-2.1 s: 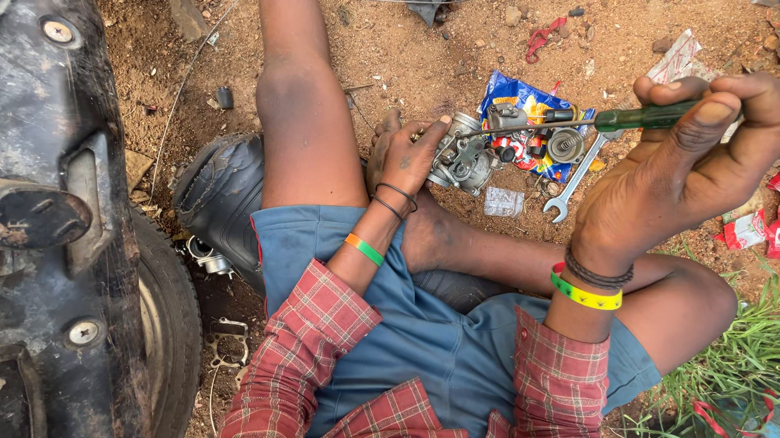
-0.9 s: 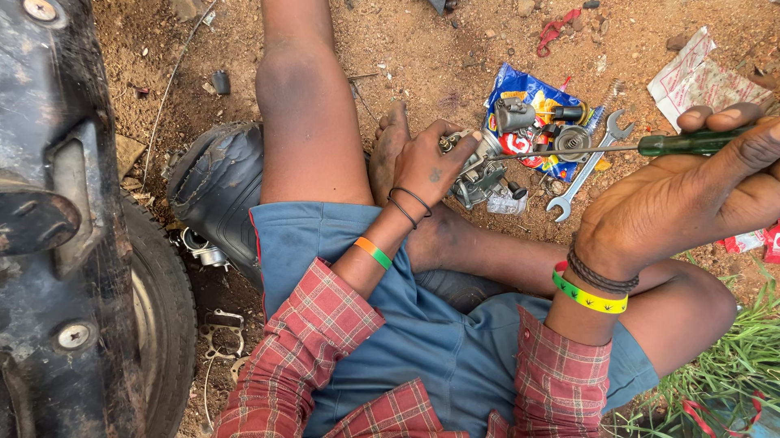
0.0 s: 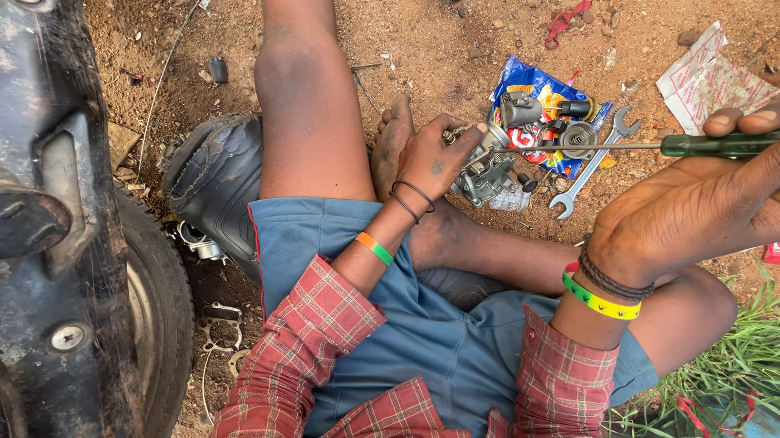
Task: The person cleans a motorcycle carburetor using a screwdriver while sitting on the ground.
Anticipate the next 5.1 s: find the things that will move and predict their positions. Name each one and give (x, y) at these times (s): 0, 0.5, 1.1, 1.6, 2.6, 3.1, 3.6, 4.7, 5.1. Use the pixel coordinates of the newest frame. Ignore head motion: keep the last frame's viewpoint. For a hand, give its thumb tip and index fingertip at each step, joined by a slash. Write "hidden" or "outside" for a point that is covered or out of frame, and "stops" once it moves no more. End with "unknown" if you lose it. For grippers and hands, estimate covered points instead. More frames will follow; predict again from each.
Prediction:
metal carburetor body: (483, 165) (484, 166) (488, 163) (485, 157) (481, 152) (483, 147) (488, 148) stops
green-handled screwdriver: (648, 147) (649, 146) (646, 142) (596, 162) (484, 192) (544, 190) (598, 149) (616, 141) (637, 132)
left hand: (481, 131)/(462, 127) (481, 130)/(461, 132) (477, 124)/(465, 132) (487, 124)/(464, 132) (485, 122)/(459, 124) (487, 118)/(462, 119) (481, 114)/(461, 116) stops
right hand: outside/(756, 146) outside/(762, 145) outside/(759, 147) (749, 203)/(685, 176) (505, 308)/(549, 265) (682, 252)/(658, 221) (674, 160)/(715, 141) (540, 139)/(568, 99) (564, 125)/(589, 107)

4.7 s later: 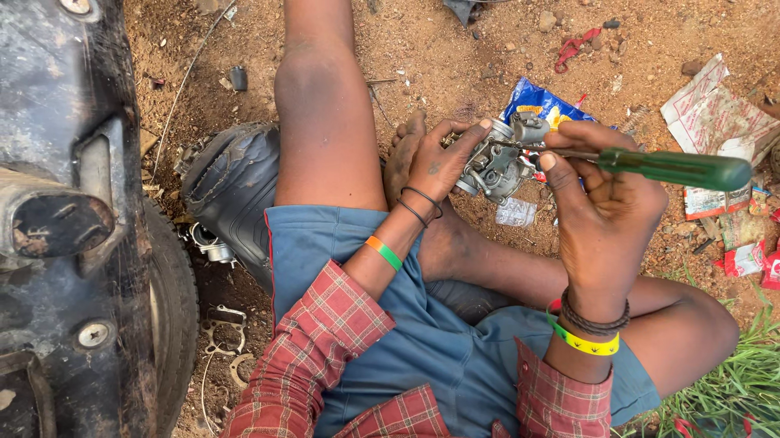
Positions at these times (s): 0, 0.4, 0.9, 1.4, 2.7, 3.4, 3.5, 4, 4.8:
metal carburetor body: (495, 161) (494, 159) (494, 159) (495, 158) (484, 132) (483, 136) (480, 137) stops
green-handled screwdriver: (615, 159) (636, 151) (632, 155) (635, 151) (538, 131) (652, 169) (675, 185) (643, 167) (626, 162)
left hand: (486, 128)/(475, 134) (487, 126)/(474, 132) (487, 125)/(477, 132) (487, 124)/(473, 131) (501, 130)/(473, 104) (484, 120)/(462, 104) (478, 115)/(460, 103) (466, 112)/(451, 113) (465, 109)/(451, 110)
right hand: (544, 155)/(572, 119) (567, 143)/(591, 127) (560, 147)/(682, 92) (568, 142)/(692, 93) (505, 156)/(512, 147) (606, 158)/(589, 169) (656, 179)/(626, 183) (638, 153)/(615, 156) (614, 144)/(594, 153)

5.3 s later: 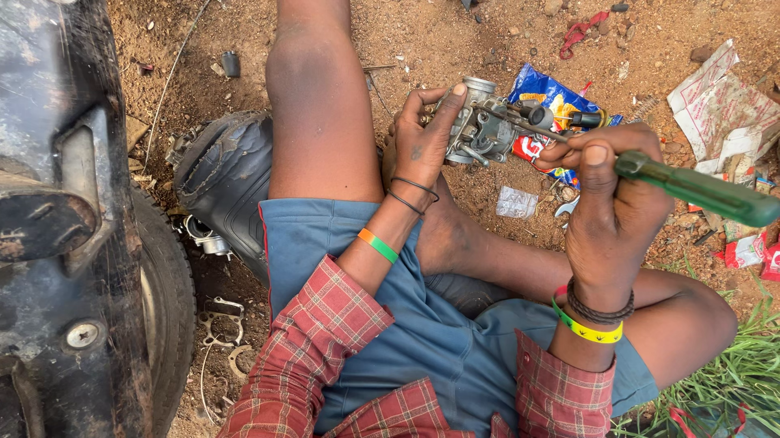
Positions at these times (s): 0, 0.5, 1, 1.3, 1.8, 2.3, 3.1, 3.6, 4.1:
metal carburetor body: (475, 123) (470, 113) (454, 101) (459, 103) (462, 105) (466, 107) stops
green-handled screwdriver: (622, 163) (642, 142) (618, 136) (628, 135) (626, 136) (638, 134) stops
left hand: (463, 93)/(452, 96) (465, 92)/(446, 90) (458, 89)/(427, 82) (459, 90)/(430, 83) (466, 91)/(436, 84) (471, 94)/(439, 85) stops
right hand: (599, 143)/(581, 153) (587, 129)/(608, 125) (620, 136)/(641, 120) (628, 131)/(636, 128) (627, 131)/(636, 129) (633, 129)/(636, 132) (630, 127)/(662, 123) (632, 126)/(673, 109) (636, 125)/(665, 113)

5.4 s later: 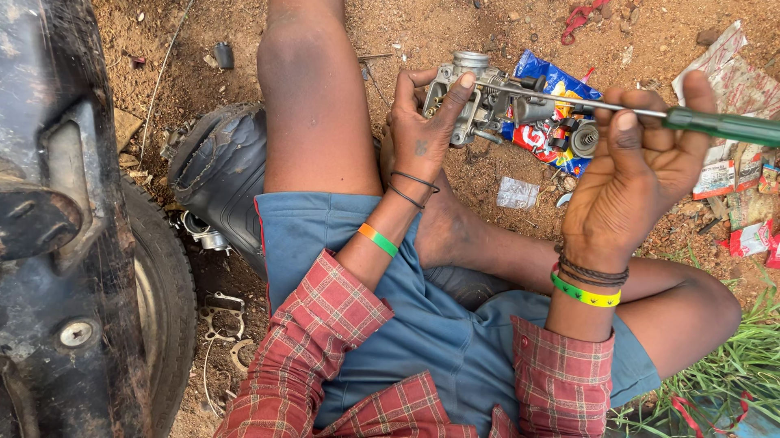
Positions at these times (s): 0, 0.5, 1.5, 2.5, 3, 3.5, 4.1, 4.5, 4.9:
green-handled screwdriver: (639, 112) (646, 111) (633, 112) (633, 109) (630, 105) (633, 131) (633, 110) (632, 108) (628, 105)
right hand: (624, 116)/(692, 83) (668, 113)/(698, 104) (656, 115)/(684, 101) (656, 111)/(687, 99) (642, 111)/(700, 90) (596, 109)/(585, 105) (592, 107)/(621, 87) (596, 103)/(633, 86) (600, 106)/(647, 86)

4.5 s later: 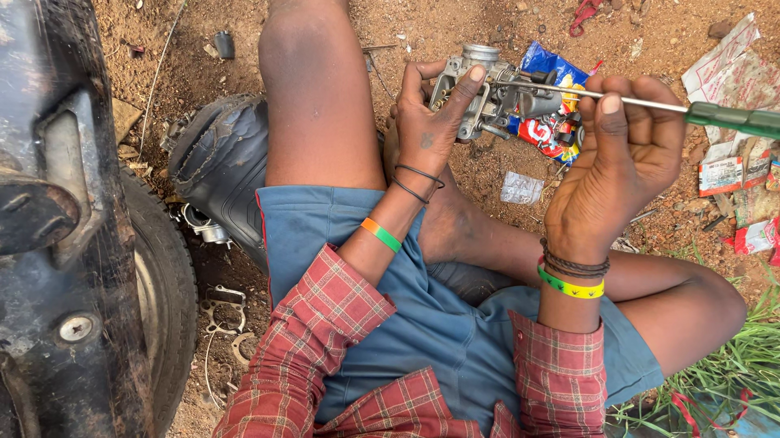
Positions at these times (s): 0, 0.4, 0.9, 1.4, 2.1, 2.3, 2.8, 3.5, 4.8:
metal carburetor body: (475, 92) (473, 92) (474, 92) (475, 94) (478, 88) (486, 93) (493, 99) (492, 96) (482, 123)
green-handled screwdriver: (646, 103) (643, 101) (643, 98) (643, 103) (647, 178) (558, 144) (553, 132) (563, 135) (610, 166)
left hand: (478, 76)/(451, 68) (477, 75)/(448, 68) (476, 75)/(449, 70) (479, 77)/(450, 69) (489, 79)/(453, 69) (502, 88)/(462, 66) (512, 104)/(479, 72) (509, 94)/(474, 65) (489, 112)/(461, 95)
right hand: (609, 98)/(648, 80) (614, 101)/(662, 81) (622, 102)/(687, 74) (642, 106)/(660, 93) (644, 122)/(669, 107) (519, 119)/(526, 103) (519, 124)/(529, 117) (541, 136)/(545, 130) (588, 162)/(590, 162)

